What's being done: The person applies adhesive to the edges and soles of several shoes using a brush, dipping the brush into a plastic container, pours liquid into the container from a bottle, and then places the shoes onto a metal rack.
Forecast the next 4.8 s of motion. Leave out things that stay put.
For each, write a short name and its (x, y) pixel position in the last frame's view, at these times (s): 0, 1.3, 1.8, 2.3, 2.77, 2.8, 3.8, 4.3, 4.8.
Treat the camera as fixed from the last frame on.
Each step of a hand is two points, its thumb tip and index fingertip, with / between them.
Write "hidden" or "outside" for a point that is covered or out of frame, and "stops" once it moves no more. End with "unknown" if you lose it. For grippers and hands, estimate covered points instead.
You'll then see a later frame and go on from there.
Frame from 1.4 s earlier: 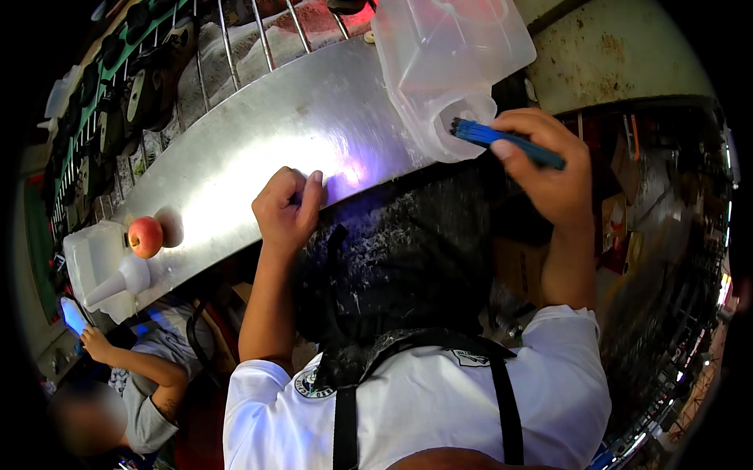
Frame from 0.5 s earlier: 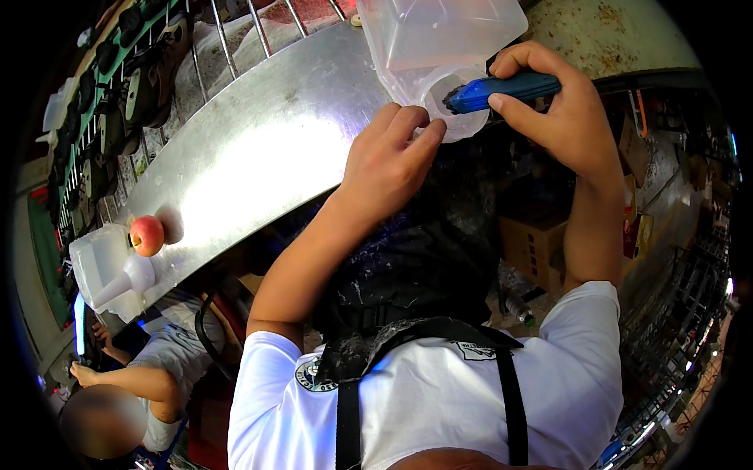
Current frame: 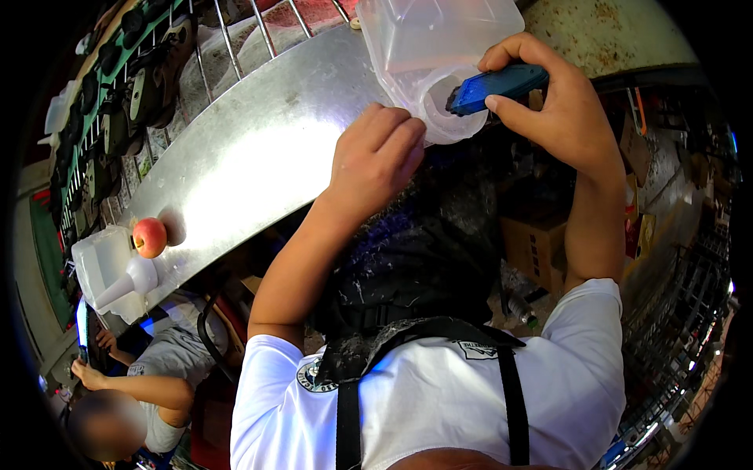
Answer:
blue-handled glue brush: (498, 88) (450, 88) stops
left hand: (414, 134)/(420, 123) (516, 188)/(536, 152) (511, 208)/(522, 193) (516, 216)/(524, 199) (524, 229)/(532, 214) (525, 230)/(533, 214) (337, 240)/(315, 222) (317, 269)/(306, 268) (318, 262)/(312, 262)
right hand: (492, 97)/(495, 64) (563, 190)/(571, 184) (526, 127)/(525, 129) (521, 120)/(523, 110) (528, 120)/(531, 110) (529, 120)/(532, 110) (481, 192)/(482, 179) (475, 203)/(478, 183) (478, 200)/(481, 180)

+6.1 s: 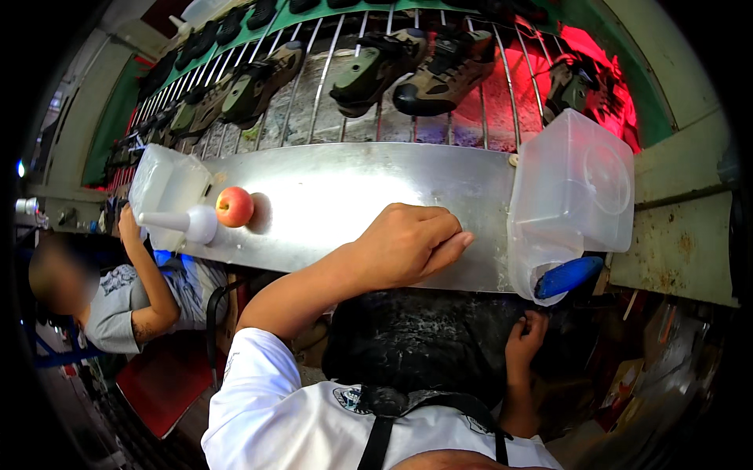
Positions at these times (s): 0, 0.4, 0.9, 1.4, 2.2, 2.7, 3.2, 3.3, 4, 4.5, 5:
left hand: (455, 243)/(451, 238) (443, 238)/(433, 234) (439, 218)/(411, 231) (424, 224)/(402, 246) (424, 230)/(406, 251) (411, 211)/(416, 227) (418, 233)/(411, 240) (416, 232)/(405, 242) (412, 229)/(418, 228) (405, 214)/(398, 236) (394, 207)/(383, 236)
right hand: (523, 320)/(527, 312) (524, 319)/(526, 312) (521, 320)/(524, 312) (522, 319)/(524, 311) (521, 319)/(523, 312) (518, 319)/(521, 312) (518, 319)/(521, 312) (518, 318)/(521, 311) (517, 318)/(519, 313) (514, 318)/(518, 312) (562, 319)/(568, 309)

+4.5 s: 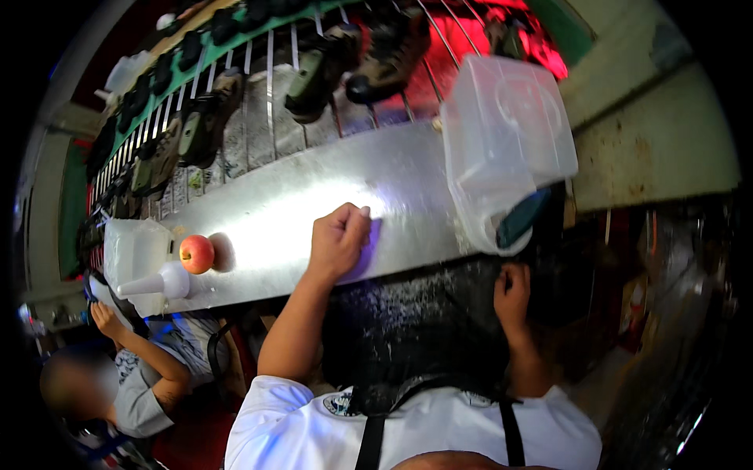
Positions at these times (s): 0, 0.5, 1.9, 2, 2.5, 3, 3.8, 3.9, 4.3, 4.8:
left hand: (366, 207)/(366, 230) (354, 203)/(351, 234) (461, 155)/(460, 152) (474, 141)/(474, 137) (457, 146)/(457, 147) (395, 193)/(397, 197) (370, 218)/(369, 229) (369, 218)/(368, 229) (371, 216)/(369, 229) (373, 213)/(373, 226)
right hand: (503, 276)/(504, 269) (547, 259)/(549, 247) (488, 247)/(497, 241) (489, 248)/(496, 243) (525, 233)/(531, 226) (546, 247)/(554, 237) (547, 241)/(545, 241) (546, 240)/(545, 240) (545, 242)/(546, 239) (545, 246)/(544, 247)

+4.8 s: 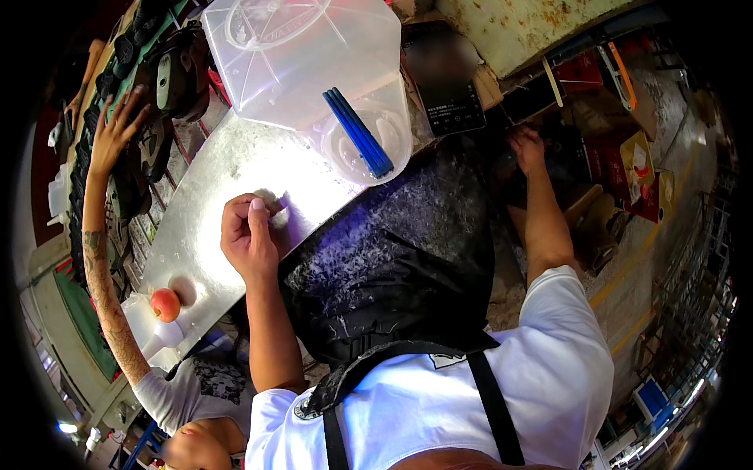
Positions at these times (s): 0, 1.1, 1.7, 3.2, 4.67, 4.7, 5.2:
blue-handled glue brush: (358, 132) (365, 160) (381, 162) outside (312, 58) stops
left hand: (256, 199)/(266, 210) (258, 196)/(255, 191) (264, 196)/(262, 194) (276, 199)/(272, 194) (291, 107)/(273, 98) (291, 106)/(273, 98) (287, 99)/(272, 97)
right hand: (518, 128)/(518, 129) (383, 171)/(361, 128) (380, 142)/(412, 151) outside (409, 118)/(374, 102) (408, 117)/(375, 101) (405, 115)/(396, 107)

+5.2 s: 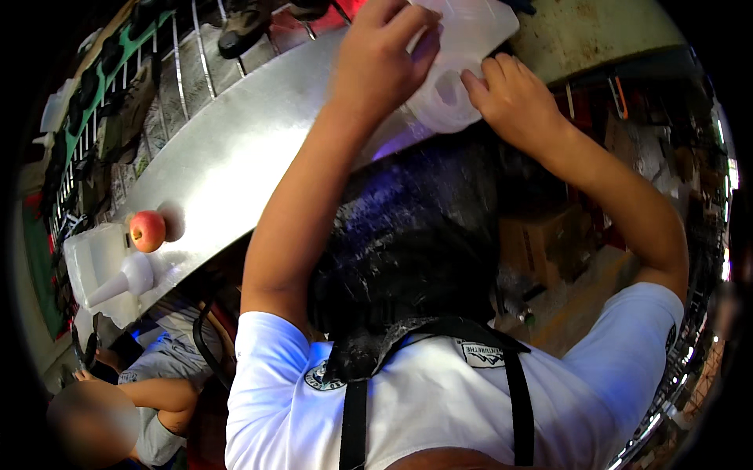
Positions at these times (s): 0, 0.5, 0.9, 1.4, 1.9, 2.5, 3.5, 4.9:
translucent strip of dried glue: hidden hidden hidden (487, 125) (575, 160) hidden hidden hidden
left hand: (433, 29)/(434, 18) (440, 31)/(439, 22) (438, 29)/(438, 21) (440, 30)/(439, 21) (439, 28)/(440, 18) (348, 64)/(355, 38) (426, 29)/(420, 12) (433, 26)/(426, 17)
right hand: (486, 88)/(481, 79) (494, 95)/(486, 81) (494, 88)/(483, 77) (511, 145)/(506, 135) (652, 250)/(654, 227) (642, 162)/(644, 159) (507, 101)/(494, 78) (502, 105)/(487, 95)

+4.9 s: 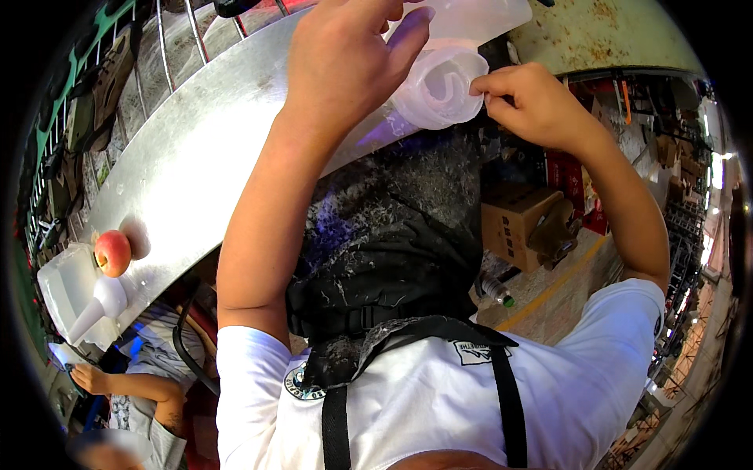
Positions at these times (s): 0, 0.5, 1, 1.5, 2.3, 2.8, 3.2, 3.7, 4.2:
left hand: (419, 14)/(411, 3) (408, 15)/(402, 2) (403, 26)/(400, 17) (388, 27)/(379, 25) (376, 18)/(368, 10) (375, 17)/(370, 8) (346, 30)/(353, 7) (296, 95)/(298, 80) (269, 123)/(267, 119)
right hand: (490, 103)/(473, 90) (494, 102)/(475, 87) (483, 112)/(482, 106) (458, 109)/(455, 114) (436, 102)/(441, 100) (429, 91)/(430, 89) (520, 91)/(505, 69) (493, 123)/(488, 110) (538, 125)/(538, 122)

